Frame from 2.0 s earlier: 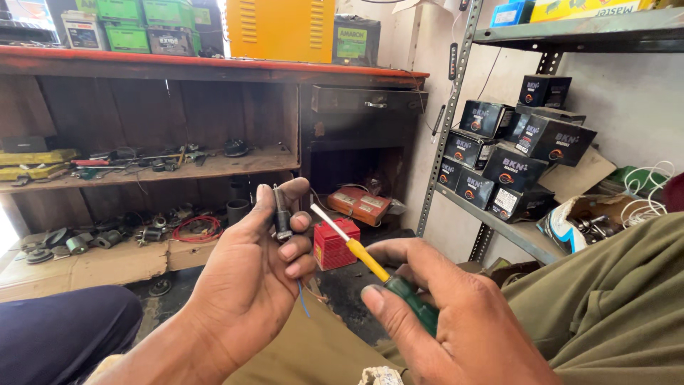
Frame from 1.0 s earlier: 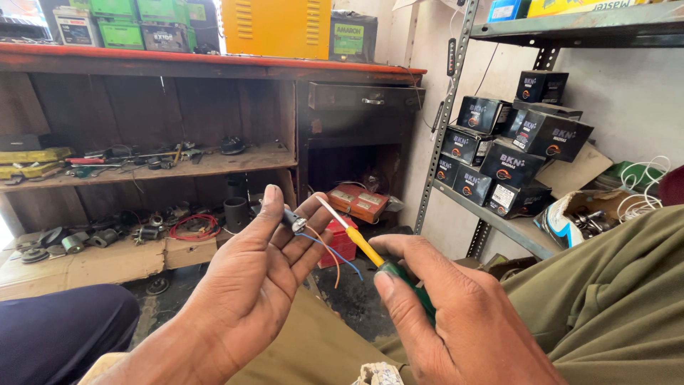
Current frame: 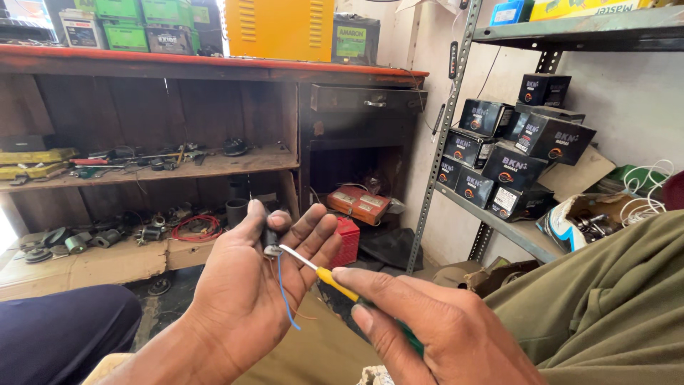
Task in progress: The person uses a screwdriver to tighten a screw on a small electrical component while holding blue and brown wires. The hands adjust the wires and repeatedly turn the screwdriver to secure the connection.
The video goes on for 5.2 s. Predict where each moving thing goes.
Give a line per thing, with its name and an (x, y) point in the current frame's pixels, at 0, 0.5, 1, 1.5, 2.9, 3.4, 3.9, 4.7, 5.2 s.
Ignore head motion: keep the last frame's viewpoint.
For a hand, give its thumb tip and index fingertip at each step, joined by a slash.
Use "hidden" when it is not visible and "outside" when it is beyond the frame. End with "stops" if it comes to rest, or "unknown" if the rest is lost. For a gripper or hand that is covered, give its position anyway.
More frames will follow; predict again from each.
green and yellow screwdriver: (355, 296) (347, 310) (344, 309) (339, 329) (302, 301) (343, 323) (337, 317) (353, 333) (309, 300)
small black electrical component with blue and brown wires: (270, 238) (268, 246) (263, 246) (268, 264) (253, 257) (254, 244) (260, 257) (267, 267) (260, 254)
left hand: (251, 199)/(275, 226) (253, 200)/(265, 229) (245, 196)/(258, 230) (238, 209)/(270, 245) (253, 205)/(272, 234) (236, 192)/(259, 223) (233, 202)/(266, 232) (244, 209)/(275, 247) (233, 200)/(266, 240)
right hand: (358, 320)/(345, 275) (353, 332)/(338, 285) (352, 336)/(339, 285) (345, 361)/(332, 319) (351, 370)/(316, 305) (349, 350)/(328, 283) (347, 342)/(322, 300) (358, 376)/(323, 302) (351, 354)/(319, 293)

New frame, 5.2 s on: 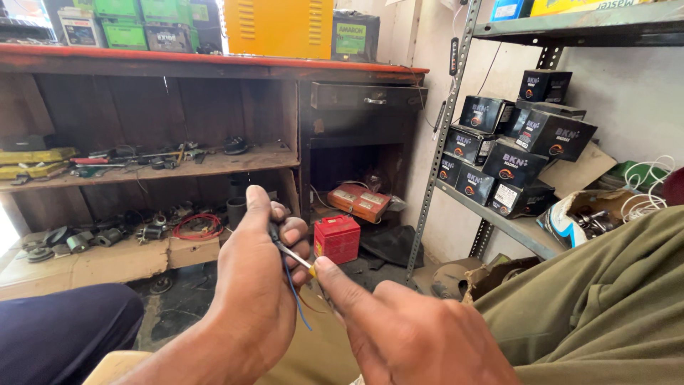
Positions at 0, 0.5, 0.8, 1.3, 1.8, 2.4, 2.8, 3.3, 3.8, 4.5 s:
green and yellow screwdriver: (318, 276) (351, 282) (352, 285) (354, 288) (346, 292) (352, 291) (361, 291) (363, 286) (360, 288) (357, 293)
small black electrical component with blue and brown wires: (275, 234) (276, 220) (282, 224) (293, 234) (291, 238) (288, 238) (291, 235) (296, 228) (302, 245) (299, 245)
left hand: (249, 185)/(280, 221) (250, 185)/(283, 204) (259, 185)/(299, 200) (269, 202)/(296, 218) (272, 205)/(296, 221) (262, 204)/(293, 218) (270, 200)/(296, 213) (278, 197)/(307, 207) (284, 211)/(307, 224) (281, 210)/(305, 225)
right hand: (356, 324)/(328, 269) (364, 297)/(342, 295) (368, 292)/(334, 294) (359, 300)/(337, 291) (355, 320)/(351, 267) (360, 305)/(354, 330) (372, 291)/(367, 325) (378, 290)/(364, 320) (360, 303)/(359, 285) (361, 316)/(359, 283)

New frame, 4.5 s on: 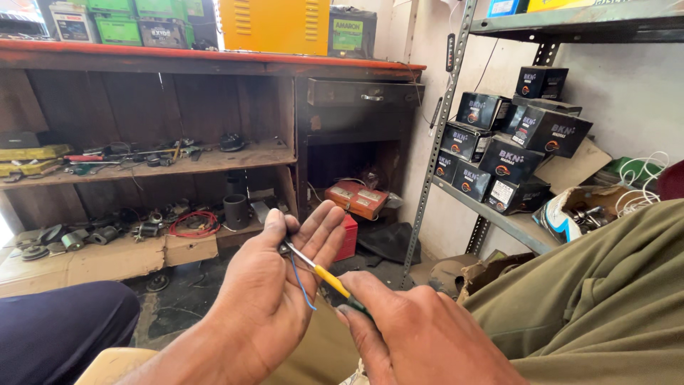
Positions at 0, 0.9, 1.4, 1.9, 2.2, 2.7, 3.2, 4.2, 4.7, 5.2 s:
green and yellow screwdriver: (346, 294) (379, 267) (379, 268) (379, 271) (375, 271) (373, 263) (357, 281) (370, 254) (365, 267) (370, 272)
small black electrical component with blue and brown wires: (285, 244) (282, 206) (284, 210) (286, 212) (283, 211) (280, 216) (289, 210) (293, 203) (298, 213) (297, 217)
left hand: (267, 207)/(291, 222) (267, 175)/(319, 171) (270, 184)/(307, 180) (264, 198)/(316, 194) (267, 201)/(318, 192) (262, 188)/(290, 195) (268, 179)/(301, 190) (273, 172)/(307, 184) (279, 180)/(308, 195) (279, 187)/(302, 203)
right hand: (350, 318)/(349, 284) (372, 281)/(368, 266) (372, 283)/(370, 264) (371, 285)/(368, 260) (364, 286)/(364, 259) (372, 282)/(371, 243) (361, 288)/(346, 268) (387, 264)/(383, 288) (375, 276)/(354, 294) (367, 294)/(366, 265)

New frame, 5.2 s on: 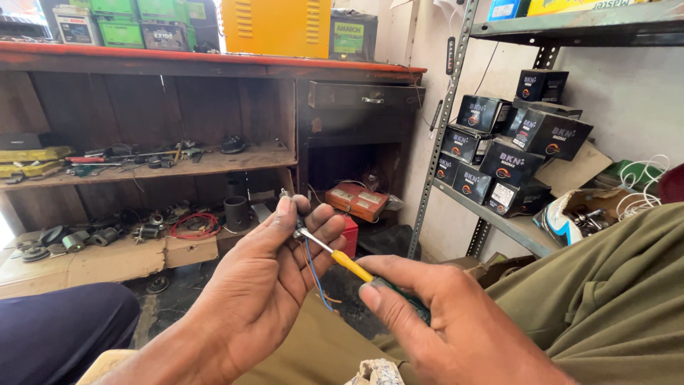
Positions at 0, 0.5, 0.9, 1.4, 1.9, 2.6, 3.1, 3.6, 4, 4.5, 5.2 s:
green and yellow screwdriver: (371, 279) (359, 284) (350, 275) (352, 281) (353, 283) (353, 278) (356, 278) (339, 263) (334, 256) (358, 272) (364, 249)
left hand: (281, 195)/(303, 210) (277, 203)/(298, 215) (278, 192)/(298, 209) (276, 198)/(304, 215) (274, 197)/(304, 214) (280, 193)/(318, 206) (280, 196)/(316, 211) (278, 194)/(305, 213) (278, 189)/(302, 210) (285, 192)/(312, 212) (270, 197)/(312, 210)
right hand: (368, 301)/(366, 271) (362, 309)/(358, 270) (364, 316)/(364, 261) (357, 308)/(357, 267) (366, 299)/(367, 288) (361, 287)/(344, 300) (364, 288)/(348, 301) (364, 304)/(348, 250) (360, 304)/(336, 243) (358, 271)/(336, 257) (366, 266)/(360, 227)

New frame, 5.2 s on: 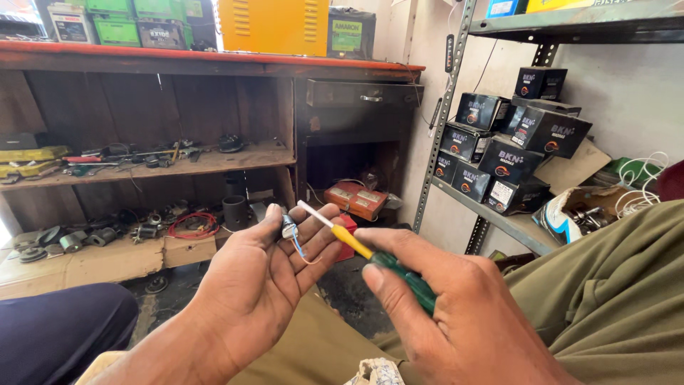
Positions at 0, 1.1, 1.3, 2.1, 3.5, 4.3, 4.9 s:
green and yellow screwdriver: (370, 256) (356, 282) (356, 288) (308, 271) (337, 287) (344, 304) (309, 298)
small black electrical component with blue and brown wires: (287, 226) (285, 221) (278, 224) (269, 242) (270, 242) (264, 247) (262, 241)
left hand: (267, 198)/(313, 213) (272, 190)/(293, 205) (258, 182)/(284, 215) (248, 201)/(274, 230) (252, 189)/(281, 229) (236, 196)/(273, 230) (229, 190)/(269, 223)
right hand: (372, 274)/(364, 232) (358, 305)/(347, 257) (358, 320)/(339, 262) (359, 334)/(322, 284) (347, 293)/(315, 278) (358, 343)/(310, 281) (329, 329)/(306, 272)

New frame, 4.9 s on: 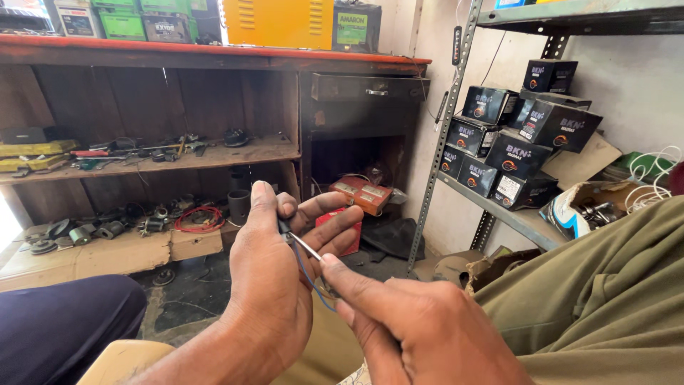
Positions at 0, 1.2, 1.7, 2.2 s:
green and yellow screwdriver: (331, 284) (368, 279) (389, 290) (393, 294)
small black electrical component with blue and brown wires: (284, 230) (294, 233) (302, 235) (306, 241)
left hand: (252, 180)/(291, 212) (275, 178)/(305, 213) (296, 179)/(310, 221) (307, 191)/(322, 226)
right hand: (352, 315)/(328, 260) (383, 278)/(392, 322) (400, 273)/(380, 316) (402, 279)/(390, 326)

